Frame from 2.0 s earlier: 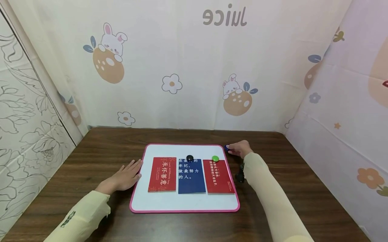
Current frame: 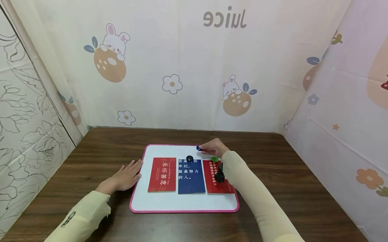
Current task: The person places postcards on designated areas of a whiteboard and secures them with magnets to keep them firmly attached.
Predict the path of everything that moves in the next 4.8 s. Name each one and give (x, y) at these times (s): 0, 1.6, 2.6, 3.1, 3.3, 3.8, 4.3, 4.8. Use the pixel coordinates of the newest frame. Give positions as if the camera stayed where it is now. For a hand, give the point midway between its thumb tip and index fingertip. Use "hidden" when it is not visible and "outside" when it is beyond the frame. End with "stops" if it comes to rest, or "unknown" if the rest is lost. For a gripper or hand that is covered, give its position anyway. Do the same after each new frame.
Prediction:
blue round magnet: (199, 148) (176, 151) (166, 154) stops
right hand: (206, 147) (181, 150) (172, 152) stops

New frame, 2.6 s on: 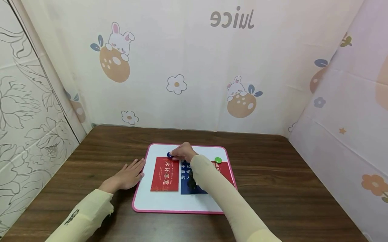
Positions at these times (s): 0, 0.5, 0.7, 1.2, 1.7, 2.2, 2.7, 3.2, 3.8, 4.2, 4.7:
right hand: (176, 153) (175, 154) (175, 154) (174, 155) (174, 155) (174, 155) (174, 155) (174, 155) (177, 155) (185, 153) unknown

